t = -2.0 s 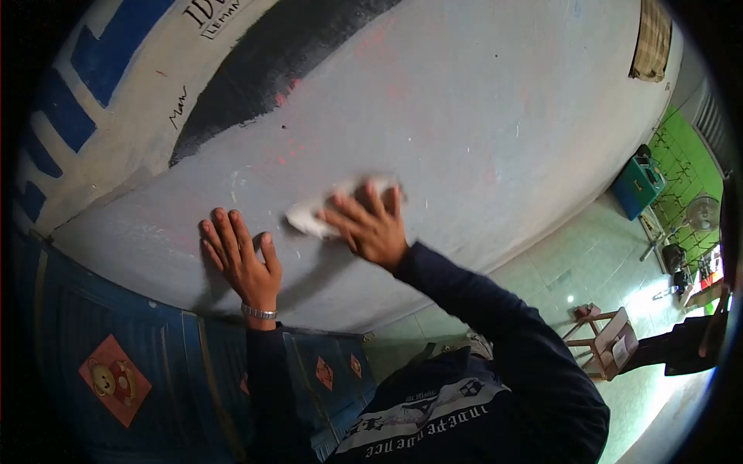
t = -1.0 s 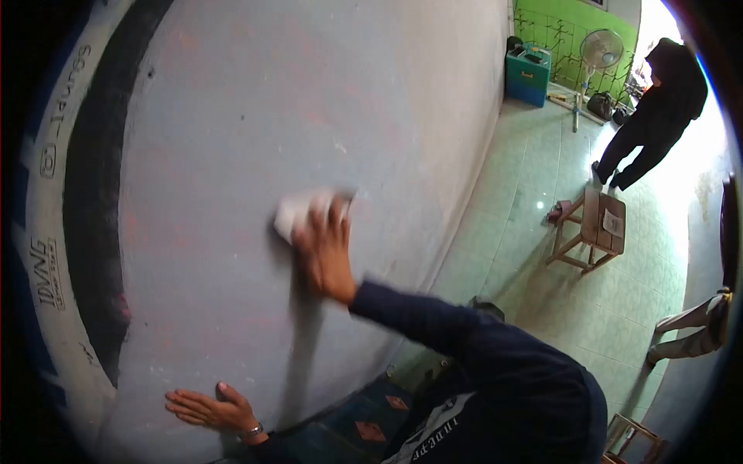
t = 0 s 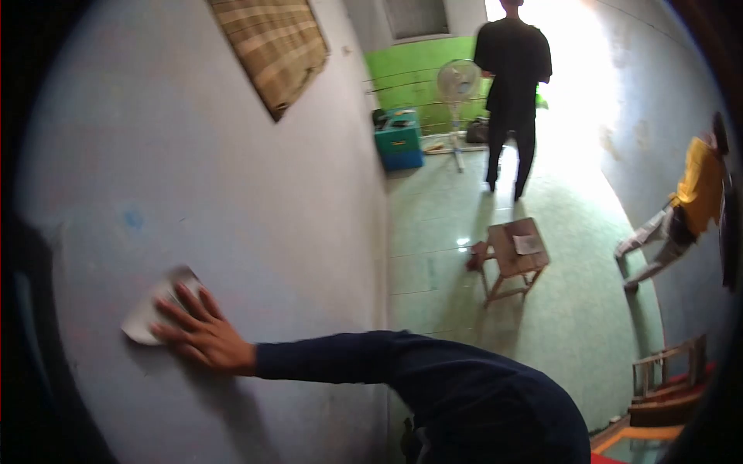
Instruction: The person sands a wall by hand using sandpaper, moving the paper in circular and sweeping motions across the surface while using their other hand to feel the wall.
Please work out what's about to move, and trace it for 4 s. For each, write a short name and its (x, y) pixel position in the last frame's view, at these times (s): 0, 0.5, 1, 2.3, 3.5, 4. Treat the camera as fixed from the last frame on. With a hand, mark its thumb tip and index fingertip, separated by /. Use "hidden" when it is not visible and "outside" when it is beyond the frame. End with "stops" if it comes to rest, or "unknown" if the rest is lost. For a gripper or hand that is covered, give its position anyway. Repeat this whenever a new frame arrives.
white-backed sandpaper sheet: (190, 348) (165, 309) (167, 304) outside outside outside

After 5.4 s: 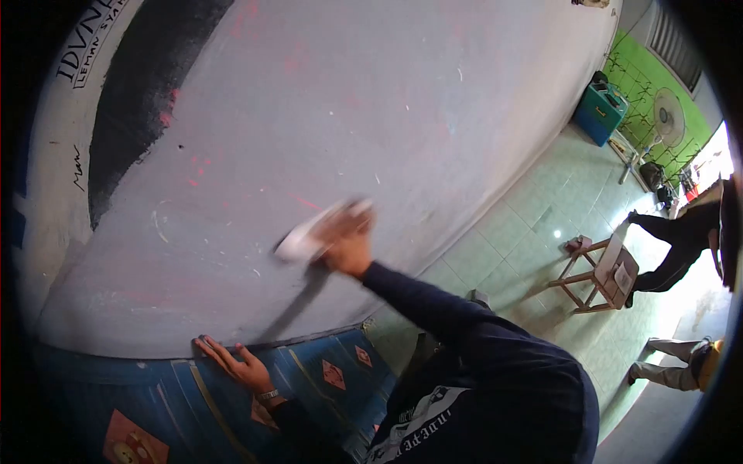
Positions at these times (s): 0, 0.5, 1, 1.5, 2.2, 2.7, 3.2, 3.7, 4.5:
white-backed sandpaper sheet: (323, 231) (326, 175) outside (428, 7) outside outside (449, 58) (529, 26) (485, 33)
left hand: (236, 338)/(206, 332) (254, 319)/(203, 325) (252, 315)/(201, 323) (254, 314)/(202, 324) (272, 288)/(195, 302) (264, 283)/(196, 297) (273, 285)/(194, 307) (263, 290)/(188, 312) (252, 287)/(189, 305)
right hand: (308, 261)/(292, 248) (317, 202)/(311, 169) (393, 32)/outside (418, 20)/outside outside (475, 11)/outside (445, 75)/(451, 52) (500, 33)/(521, 18) (469, 55)/(489, 32)

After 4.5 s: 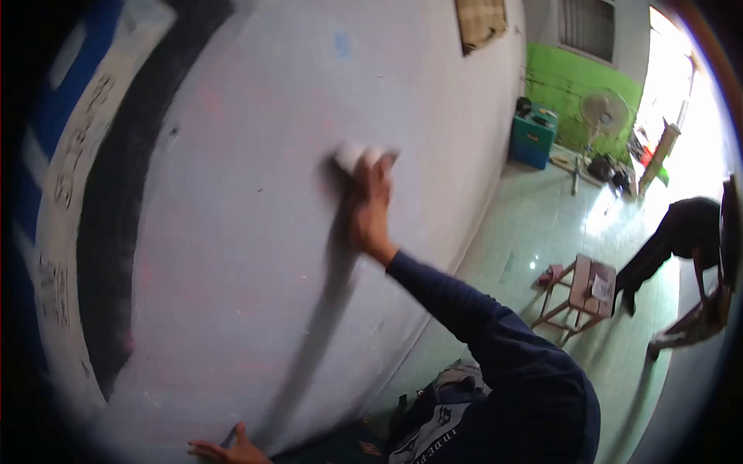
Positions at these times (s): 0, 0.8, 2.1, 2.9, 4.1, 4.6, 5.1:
white-backed sandpaper sheet: (363, 162) (283, 338) (338, 140) (317, 156) (345, 222) (420, 147) (392, 202)
right hand: (353, 194)/(368, 159) (300, 301)/(294, 276) (333, 179)/(314, 145) (335, 148)/(329, 101) (359, 210)/(373, 183) (403, 162)/(419, 140) (381, 218)/(393, 194)

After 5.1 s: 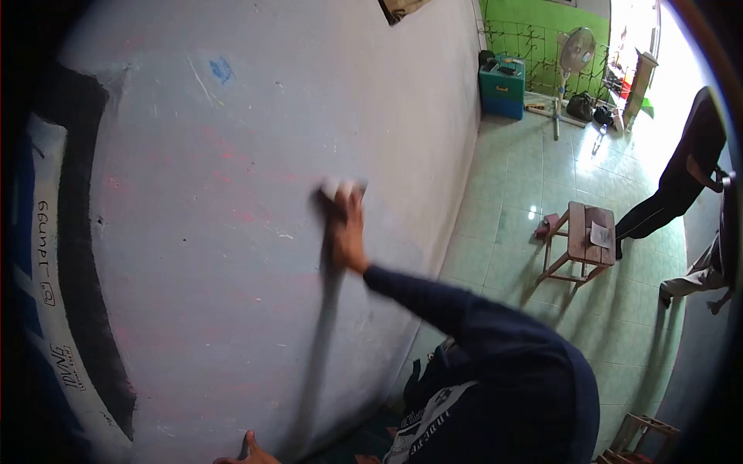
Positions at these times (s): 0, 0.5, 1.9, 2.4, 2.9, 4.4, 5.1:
white-backed sandpaper sheet: (342, 196) (350, 243) (221, 125) (204, 408) (187, 459) (289, 450) (281, 404)
left hand: (243, 432)/(212, 458) (244, 429)/(212, 456) (249, 433)/(213, 460) (248, 437)/(214, 460) (264, 438)/outside outside (223, 461)/outside
right hand: (335, 215)/(342, 188) (336, 261)/(348, 234) (213, 265)/(190, 236) (220, 390)/(190, 378) (207, 461)/outside (295, 440)/(289, 457) (291, 405)/(273, 408)

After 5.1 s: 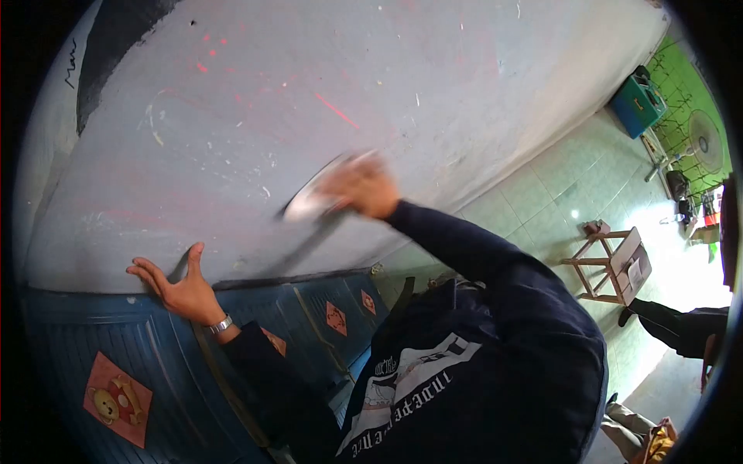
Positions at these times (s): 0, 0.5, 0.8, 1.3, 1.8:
white-backed sandpaper sheet: (329, 188) (378, 146) (394, 145) (316, 197) (442, 120)
right hand: (337, 196)/(316, 188) (335, 181)/(323, 159) (342, 177)/(327, 163) (320, 209)/(309, 189) (413, 135)/(444, 120)

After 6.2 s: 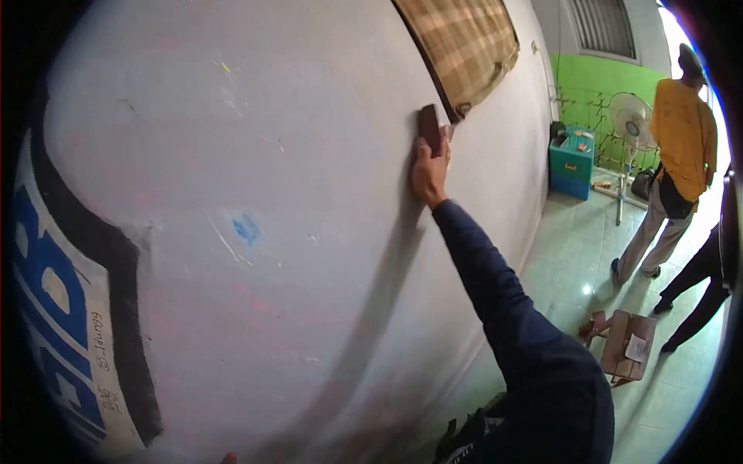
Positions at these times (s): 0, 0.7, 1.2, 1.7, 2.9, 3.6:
white-backed sandpaper sheet: (433, 130) (358, 289) (215, 364) (200, 388) (256, 362) (304, 382)
left hand: outside/(206, 460) outside outside outside stops
right hand: (387, 176)/(391, 143) (306, 350)/(292, 324) (233, 384)/(203, 364) (224, 398)/(187, 385) (279, 339)/(239, 319) (315, 395)/(288, 385)

